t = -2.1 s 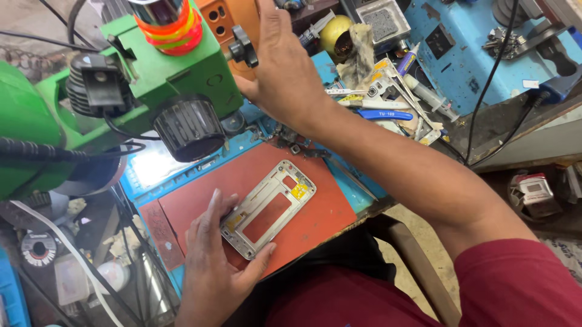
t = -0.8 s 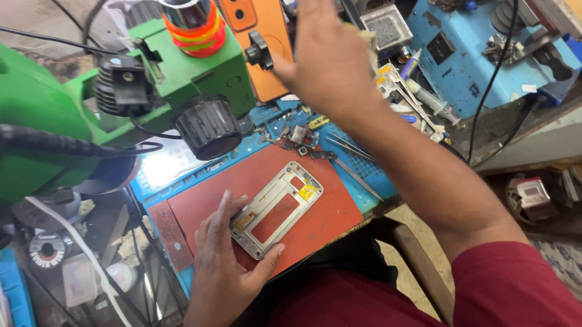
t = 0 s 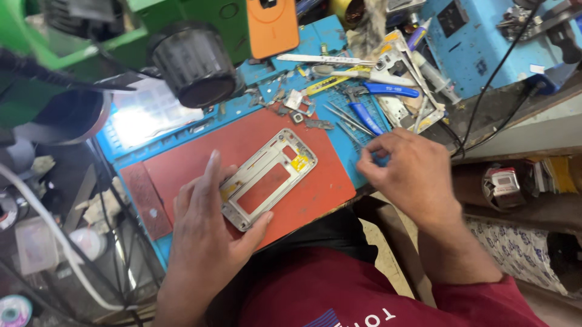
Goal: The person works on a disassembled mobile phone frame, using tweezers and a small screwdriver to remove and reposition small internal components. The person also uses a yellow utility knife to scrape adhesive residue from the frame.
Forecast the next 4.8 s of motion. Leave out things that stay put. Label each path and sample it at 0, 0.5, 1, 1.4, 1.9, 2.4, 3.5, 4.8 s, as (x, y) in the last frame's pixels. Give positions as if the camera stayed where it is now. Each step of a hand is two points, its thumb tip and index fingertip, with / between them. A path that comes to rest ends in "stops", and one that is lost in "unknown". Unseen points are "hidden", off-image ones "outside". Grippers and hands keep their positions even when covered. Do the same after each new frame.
silver phone frame: (267, 179) (251, 182) (224, 182) (211, 186) (214, 185) (219, 183) (234, 180) (226, 185)
thin metal scraping tool: (362, 147) (310, 168) (250, 191) (232, 199) (259, 181) (279, 167) (316, 172) (339, 186)
left hand: (266, 219)/(212, 153) (245, 237)/(169, 168) (223, 236)/(130, 175) (215, 242)/(115, 181) (216, 236)/(115, 179) (218, 235)/(123, 178) (223, 233)/(187, 184) (234, 247)/(185, 208)
right hand: (365, 156)/(373, 152) (321, 193)/(318, 183) (210, 202)/(210, 189) (194, 208)/(192, 196) (221, 181)/(224, 173) (246, 160)/(250, 153) (290, 161)/(290, 155) (306, 180)/(310, 174)

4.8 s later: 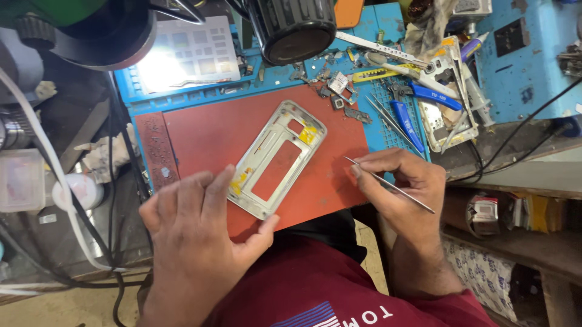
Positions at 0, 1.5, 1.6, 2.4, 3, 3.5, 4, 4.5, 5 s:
silver phone frame: (276, 160) (283, 174) (281, 173) (279, 172) (284, 168) (288, 165) stops
thin metal scraping tool: (389, 185) (284, 167) (283, 167) (341, 154) (284, 185) (287, 181) (371, 132) (384, 164) (387, 177)
left hand: (271, 227)/(230, 175) (264, 223)/(176, 134) (262, 223)/(174, 133) (257, 214)/(179, 131) (262, 220)/(164, 134) (264, 218)/(170, 130) (267, 211)/(179, 128) (268, 213)/(180, 129) (268, 216)/(186, 130)
right hand: (357, 172)/(364, 166) (253, 170)/(255, 160) (253, 170)/(255, 160) (311, 149)/(318, 143) (267, 175)/(274, 164) (260, 176)/(265, 164) (339, 124)/(347, 117) (356, 150)/(367, 146) (360, 160)/(368, 157)

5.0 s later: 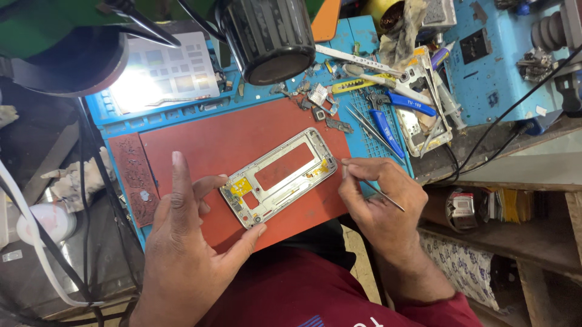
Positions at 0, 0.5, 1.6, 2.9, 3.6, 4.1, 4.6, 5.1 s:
thin metal scraping tool: (372, 186) (343, 173) (272, 201) (272, 179) (336, 154) (357, 148) (372, 188) (366, 175)
left hand: (259, 233)/(172, 154) (259, 230)/(181, 153) (249, 236)/(154, 157) (248, 235)/(155, 157) (251, 234)/(159, 153) (251, 234)/(162, 156) (252, 233)/(170, 158) (262, 248)/(210, 189)
right hand: (345, 171)/(354, 168) (319, 171)/(323, 157) (258, 204)/(245, 191) (252, 185)/(244, 172) (314, 152)/(315, 142) (338, 142)/(339, 130) (352, 180)/(354, 166) (349, 169)/(349, 159)

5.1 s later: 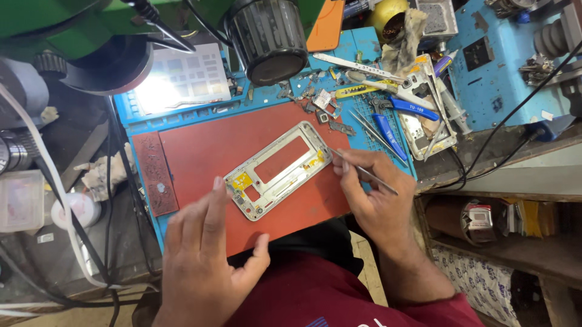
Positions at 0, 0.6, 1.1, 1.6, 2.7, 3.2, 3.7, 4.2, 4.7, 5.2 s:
silver phone frame: (277, 171) (291, 198) (281, 194) (279, 183) (293, 186) (288, 187) (290, 186) (291, 183) (289, 185) (288, 178)
thin metal scraping tool: (362, 171) (314, 162) (334, 170) (281, 179) (270, 159) (279, 176) (272, 176) (295, 183) (350, 169) (264, 205)
left hand: (261, 236)/(213, 175) (278, 250)/(282, 220) (263, 219)/(234, 144) (249, 217)/(208, 129) (250, 221)/(201, 138) (250, 219)/(192, 134) (251, 218)/(192, 136) (257, 218)/(191, 141) (260, 224)/(194, 146) (263, 228)/(187, 151)
right hand: (346, 164)/(346, 155) (291, 162)/(289, 152) (306, 179)/(305, 167) (256, 200)/(257, 193) (249, 178)/(248, 170) (255, 182)/(251, 169) (250, 177)/(250, 165) (281, 177)/(285, 167) (328, 159)/(335, 154) (252, 199)/(251, 187)

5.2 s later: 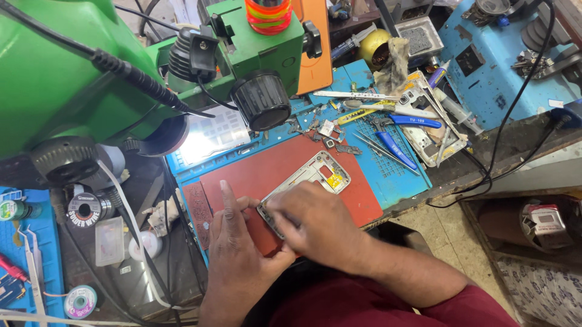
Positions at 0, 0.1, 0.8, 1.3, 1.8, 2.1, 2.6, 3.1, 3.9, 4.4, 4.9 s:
thin metal scraping tool: (286, 218) (306, 196) (280, 227) (350, 160) (277, 222) (305, 189) (312, 197) (310, 187) (289, 222) (318, 185) (327, 177)
right hand: (277, 215)/(274, 204) (292, 193)/(291, 186) (275, 217)/(272, 206) (324, 161)/(327, 154) (269, 221)/(266, 210) (286, 192)/(287, 186) (297, 188)/(295, 178) (292, 188)/(292, 180) (275, 211)/(277, 203) (301, 186)/(301, 179) (316, 172)/(318, 165)

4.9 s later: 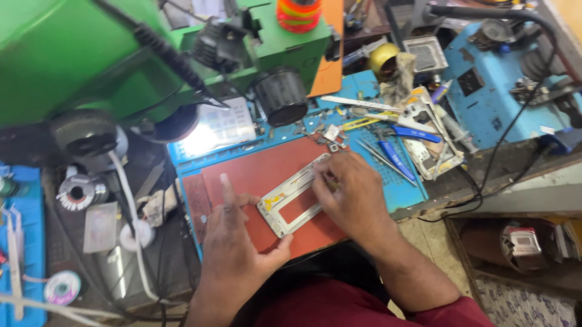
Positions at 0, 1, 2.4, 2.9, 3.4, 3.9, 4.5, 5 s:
thin metal scraping tool: (329, 181) (347, 171) (354, 165) (283, 220) (351, 170) (362, 179) (361, 185) (371, 199)
left hand: (287, 238)/(222, 174) (288, 239)/(222, 175) (287, 238)/(221, 174) (293, 245)/(221, 176) (288, 237)/(235, 173) (288, 236)/(262, 190) stops
right hand: (319, 175)/(321, 168) (324, 167)/(327, 161) (333, 160)/(340, 154) (272, 218)/(272, 206) (327, 166)/(330, 160) (340, 170)/(347, 164) (343, 172)/(345, 165) (354, 187)/(356, 179)

